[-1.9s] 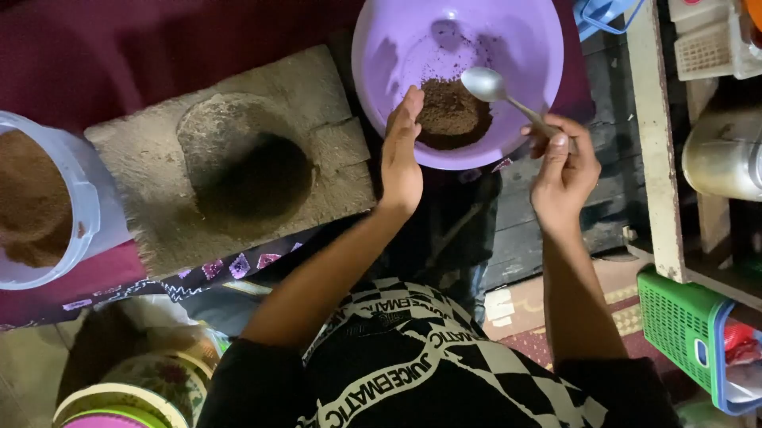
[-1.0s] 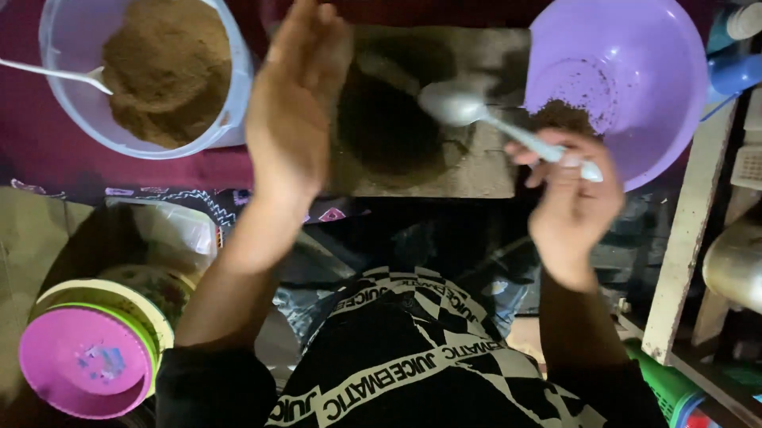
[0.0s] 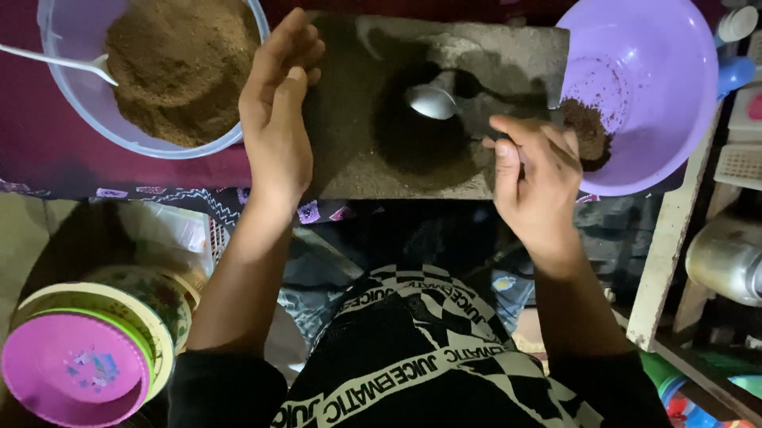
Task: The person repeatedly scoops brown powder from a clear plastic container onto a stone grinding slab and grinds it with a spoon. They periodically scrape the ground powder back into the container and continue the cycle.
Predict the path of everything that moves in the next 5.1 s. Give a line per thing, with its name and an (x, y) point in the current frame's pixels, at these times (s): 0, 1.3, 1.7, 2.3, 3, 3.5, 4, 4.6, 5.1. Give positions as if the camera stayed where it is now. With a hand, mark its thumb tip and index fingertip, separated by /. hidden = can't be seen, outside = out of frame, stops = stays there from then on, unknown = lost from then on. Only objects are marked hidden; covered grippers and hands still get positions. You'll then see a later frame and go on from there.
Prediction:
metal spoon: (462, 117) (442, 126) (436, 136) (447, 156) (440, 164) (455, 169) (423, 208) (415, 206) (427, 181)
stone grinding slab: (431, 107) (431, 107) (429, 115) (436, 139) (431, 162) (434, 164) (435, 160) (433, 145) (430, 125)
left hand: (294, 75)/(294, 21) (321, 77)/(336, 45) (418, 62)/(409, 14) (415, 85)/(395, 57) (411, 104)/(393, 91) (411, 107)/(395, 90) (411, 100)/(391, 90) (414, 91)/(393, 72) (420, 51)/(389, 52)
right hand: (502, 142)/(497, 122) (470, 144)/(449, 135) (465, 144)/(450, 137) (470, 175)/(468, 167) (473, 192)/(457, 181) (477, 209)/(479, 201) (462, 243)/(445, 224) (450, 231)/(434, 216) (467, 202)/(450, 191)

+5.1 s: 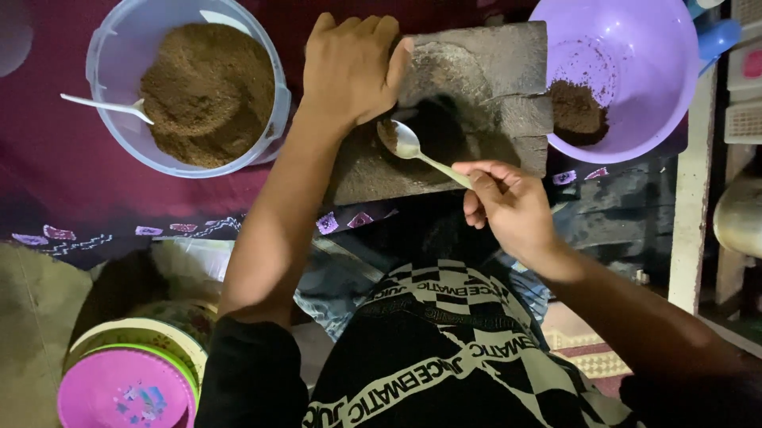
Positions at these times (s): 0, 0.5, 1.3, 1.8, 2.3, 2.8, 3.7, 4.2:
metal spoon: (433, 163) (485, 112) (618, 107) (677, 115) (638, 122) (648, 120) (670, 125) (676, 107)
left hand: (409, 43)/(382, 53) outside (502, 37)/(575, 14) (646, 79)/(642, 31) (603, 137)/(628, 95) (592, 139)/(616, 98) (626, 125)/(643, 91) (524, 100)/(544, 49)
right hand: (473, 175)/(456, 169) (539, 124)/(516, 119) (691, 121)/(661, 113) (722, 161)/(702, 141) (670, 153)/(663, 141) (680, 149)/(669, 134) (724, 147)/(707, 149) (755, 125)/(721, 119)

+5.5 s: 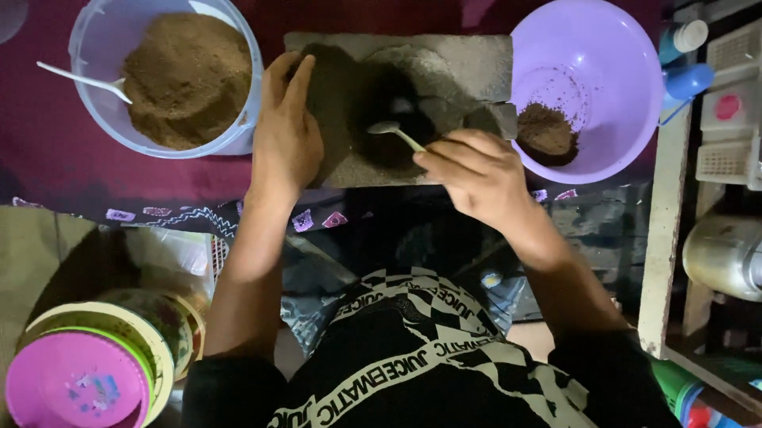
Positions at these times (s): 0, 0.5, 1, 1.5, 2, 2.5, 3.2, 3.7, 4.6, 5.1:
metal spoon: (405, 138) (434, 109) (408, 122) (419, 115) (418, 126) (423, 128) (420, 118) (422, 112) (271, 50) (145, 15)
white plastic spoon: (87, 81) (87, 81) (87, 81) (87, 81) (87, 81) (87, 81) (87, 81) (87, 81) (87, 81) (107, 60)
left hand: (295, 113)/(310, 59) (311, 110)/(320, 65) (314, 111)/(321, 66) (312, 111)/(322, 67) (307, 118)/(323, 71) (310, 114)/(322, 71) (316, 103)/(324, 66) (321, 101)/(324, 63) (46, 91)/outside (79, 66)/(83, 81)
right hand: (433, 164)/(422, 160) (464, 132)/(452, 125) (427, 146)/(413, 145) (439, 133)/(429, 122) (442, 135)/(430, 127) (445, 134)/(435, 131) (433, 130)/(429, 125) (434, 125)/(431, 122) (297, 24)/(293, 31) (151, 8)/(154, 13)

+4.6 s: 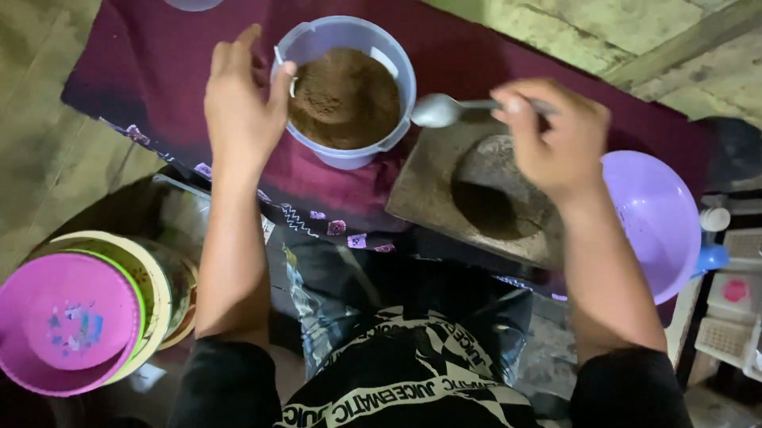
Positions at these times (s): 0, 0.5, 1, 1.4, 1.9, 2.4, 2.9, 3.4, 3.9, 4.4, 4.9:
metal spoon: (476, 105) (364, 44) hidden hidden hidden (356, 81) (352, 39) (363, 98) (368, 54) (366, 47) (364, 40)
white plastic spoon: (285, 69) (291, 54) (295, 61) (298, 58) (320, 36) (308, 74) (292, 40) (304, 93) (298, 45) (302, 45) (296, 18)
left hand: (288, 66)/(261, 30) (294, 56)/(287, 67) (293, 60)/(286, 77) (291, 61)/(285, 70) (305, 69)/(302, 41) (295, 72)/(295, 77) (288, 38)/(281, 38) (291, 90)/(288, 95) (276, 60)/(280, 54) (280, 70)/(288, 63) (288, 32)/(285, 26)
right hand: (513, 97)/(495, 99) (373, 43)/(368, 45) (387, 66)/(394, 74) (391, 58)/(399, 77) (354, 44)/(358, 55) (369, 88)/(355, 85) (369, 40)/(368, 50) (379, 111)/(368, 111) (387, 50)/(393, 74) (389, 51)/(392, 69) (374, 20)/(372, 31)

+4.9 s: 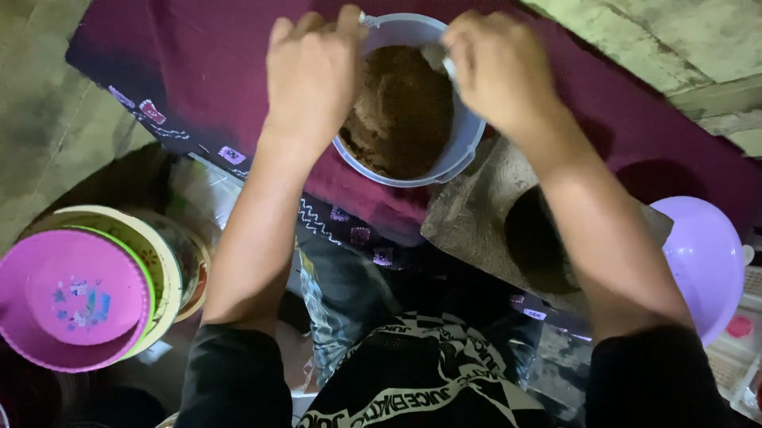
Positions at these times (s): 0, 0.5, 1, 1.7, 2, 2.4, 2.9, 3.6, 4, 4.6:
metal spoon: (443, 61) (428, 137) hidden hidden hidden (440, 56) (442, 71) (444, 92) (427, 92) (415, 154)
white plastic spoon: (362, 18) (364, 101) (400, 84) (382, 94) (364, 79) (367, 44) (365, 84) (353, 76) (358, 66) (374, 110)
left hand: (353, 39)/(350, 32) (362, 104)/(350, 104) (383, 86)/(377, 103) (355, 105)/(362, 117) (349, 90)/(349, 100) (349, 53)/(350, 63) (357, 92)/(350, 103) (358, 77)/(344, 80) (363, 66)/(349, 74) (363, 109)/(357, 125)
right hand: (462, 41)/(454, 50) (446, 146)/(437, 140) (444, 105)/(455, 130) (444, 110)/(453, 136) (457, 93)/(462, 121) (463, 64)/(464, 87) (445, 119)/(455, 134) (456, 101)/(448, 106) (443, 96)/(432, 101) (431, 161)/(428, 166)

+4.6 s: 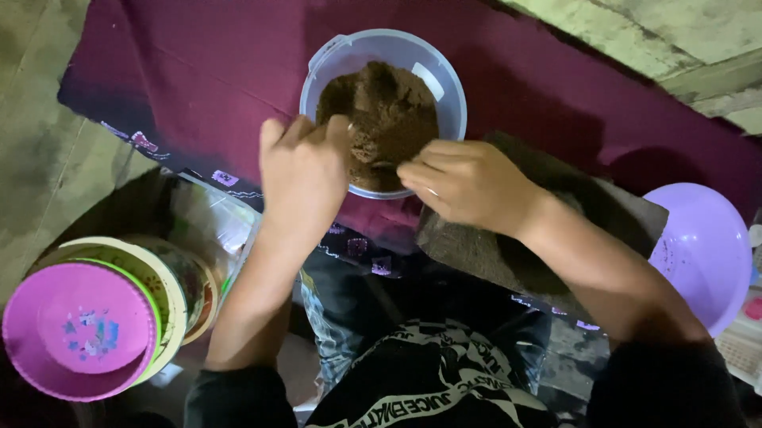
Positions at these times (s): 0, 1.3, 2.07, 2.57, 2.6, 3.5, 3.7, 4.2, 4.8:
metal spoon: (394, 168) hidden (400, 122) (417, 84) (416, 75) (403, 127) (406, 65) hidden hidden
white plastic spoon: (350, 127) (339, 76) (348, 98) (329, 72) (330, 69) (340, 104) (343, 61) (343, 102) (343, 70)
left hand: (339, 127)/(334, 144) (317, 116)/(329, 112) (346, 98)/(337, 108) (325, 74)/(317, 84) (328, 75)/(321, 83) (324, 112)/(329, 109) (322, 73)/(334, 57) (313, 115)/(328, 108) (331, 96)/(332, 99)
right hand: (410, 173)/(408, 179) (443, 88)/(450, 108) (406, 144)/(405, 139) (431, 88)/(431, 95) (426, 88)/(426, 95) (422, 117)/(416, 126) (417, 72)/(410, 79) (435, 108)/(438, 137) (414, 81)/(426, 115)

